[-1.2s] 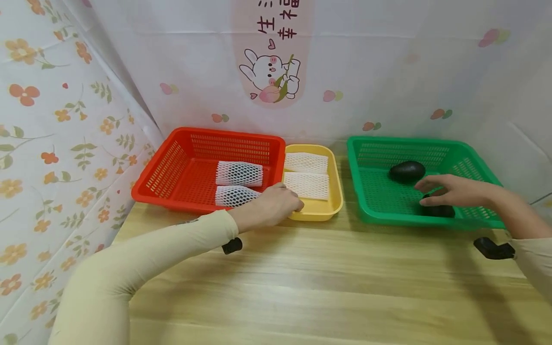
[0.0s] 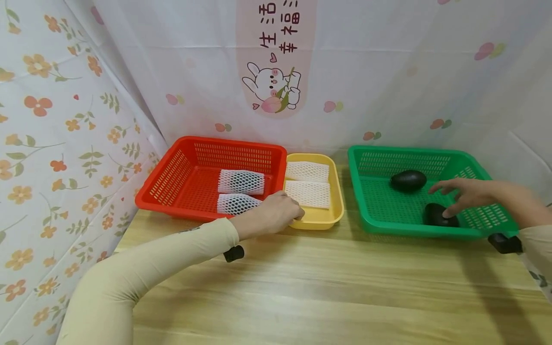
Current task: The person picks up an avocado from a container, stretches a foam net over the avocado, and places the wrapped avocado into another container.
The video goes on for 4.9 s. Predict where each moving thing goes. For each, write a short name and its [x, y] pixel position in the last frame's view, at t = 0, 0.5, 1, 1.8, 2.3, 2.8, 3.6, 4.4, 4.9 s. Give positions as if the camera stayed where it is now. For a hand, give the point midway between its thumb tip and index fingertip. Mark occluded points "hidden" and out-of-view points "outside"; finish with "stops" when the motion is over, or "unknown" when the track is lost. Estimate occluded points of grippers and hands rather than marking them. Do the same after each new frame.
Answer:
dark avocado: [440, 217] [438, 215] [444, 210] [391, 188] [346, 223] [326, 247] [326, 248] [325, 244] [326, 243]
right hand: [442, 205] [433, 213] [436, 207] [383, 191] [342, 234] [324, 258] [324, 256] [326, 251] [330, 244]

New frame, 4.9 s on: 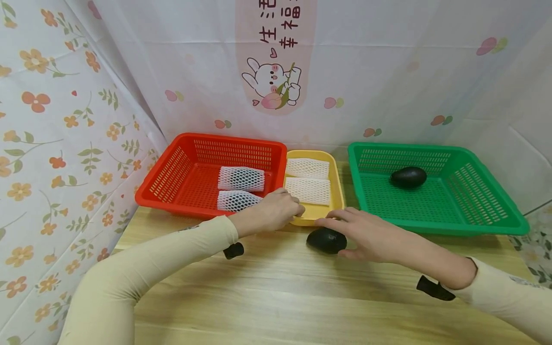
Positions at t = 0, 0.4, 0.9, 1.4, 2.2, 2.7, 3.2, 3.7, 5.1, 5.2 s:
white foam net sleeve: [308, 191] [308, 191] [308, 191] [308, 191] [308, 191] [313, 192] [314, 195] [320, 184] [318, 174] [319, 175]
left hand: [299, 221] [302, 219] [307, 216] [315, 196] [312, 184] [310, 190] [314, 190] [325, 175] [307, 183] [307, 183]
right hand: [331, 241] [334, 231] [336, 232] [337, 239] [334, 242] [335, 242] [335, 241] [335, 242] [332, 184] [333, 181]

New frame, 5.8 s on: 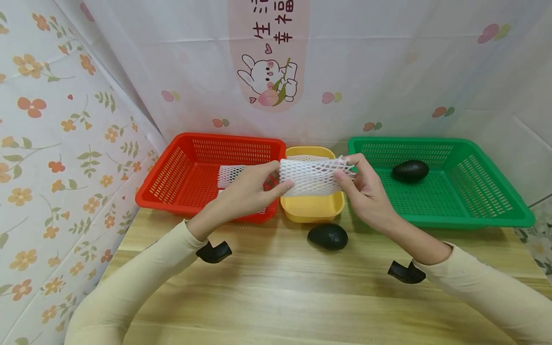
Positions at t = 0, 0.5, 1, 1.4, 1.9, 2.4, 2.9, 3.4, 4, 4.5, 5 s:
white foam net sleeve: [313, 177] [308, 178] [302, 181] [302, 185] [301, 185] [295, 188] [289, 186] [286, 184] stops
left hand: [289, 186] [284, 184] [291, 183] [296, 182] [294, 190] [289, 189] [283, 186] [279, 180] [275, 172] stops
right hand: [340, 171] [325, 182] [315, 190] [314, 196] [320, 196] [325, 203] [335, 227] [334, 233] [337, 236] [334, 238] [329, 240]

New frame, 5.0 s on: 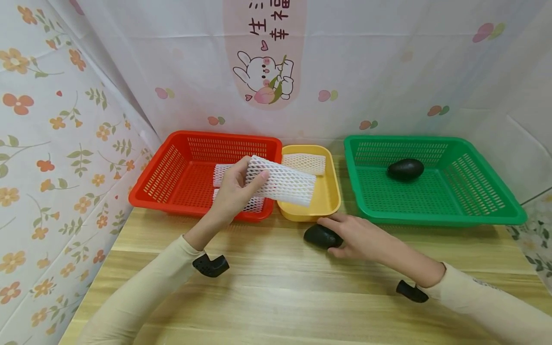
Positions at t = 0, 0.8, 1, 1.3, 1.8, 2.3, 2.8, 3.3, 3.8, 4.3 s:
dark avocado: [323, 236] [333, 201] [332, 196] [330, 193] [327, 192] [322, 190] [318, 187] [302, 211] [349, 284] [355, 278]
white foam net sleeve: [281, 181] [278, 180] [279, 181] [283, 182] [290, 185] [294, 185] [295, 183] [293, 194] [290, 196] [297, 189]
left hand: [271, 171] [267, 170] [269, 171] [272, 171] [279, 174] [284, 175] [287, 171] [297, 174] [289, 181] [288, 176]
right hand: [326, 238] [338, 203] [337, 197] [336, 194] [335, 193] [333, 192] [330, 189] [316, 192] [314, 260] [325, 265]

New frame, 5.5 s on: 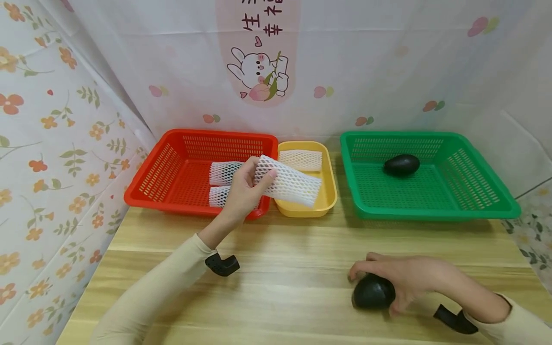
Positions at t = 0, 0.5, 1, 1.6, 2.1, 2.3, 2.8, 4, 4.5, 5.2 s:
dark avocado: [373, 292] [364, 282] [344, 221] [337, 194] [326, 188] [321, 185] [314, 181] [309, 178] [309, 198] [309, 198]
white foam net sleeve: [288, 182] [288, 181] [287, 178] [289, 178] [293, 179] [295, 179] [296, 178] [296, 175] [290, 171] [275, 174]
left hand: [277, 170] [276, 169] [275, 168] [276, 168] [281, 168] [285, 168] [288, 167] [295, 172] [290, 168] [264, 163]
right hand: [376, 300] [363, 284] [348, 222] [343, 194] [334, 188] [332, 184] [328, 180] [327, 177] [311, 178] [318, 197]

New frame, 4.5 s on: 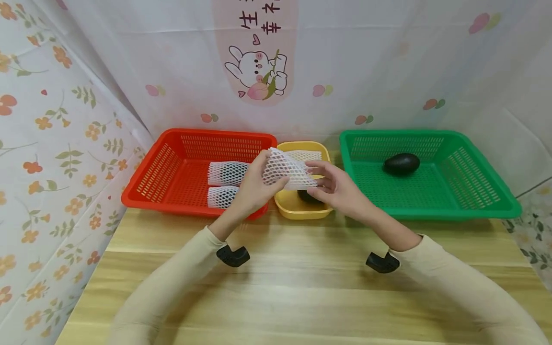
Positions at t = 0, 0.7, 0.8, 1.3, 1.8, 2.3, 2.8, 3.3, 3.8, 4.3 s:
dark avocado: [310, 196] [310, 196] [310, 196] [309, 199] [306, 201] [314, 177] [330, 173] [341, 171] [320, 178] [307, 178]
white foam net sleeve: [289, 171] [274, 175] [274, 174] [274, 173] [272, 174] [275, 172] [279, 171] [277, 170] [282, 174] [285, 173]
left hand: [288, 168] [263, 164] [262, 163] [263, 163] [261, 165] [266, 165] [271, 164] [268, 163] [273, 165] [277, 166]
right hand: [310, 178] [317, 197] [318, 197] [315, 201] [306, 204] [315, 180] [341, 172] [356, 170] [334, 177] [321, 177]

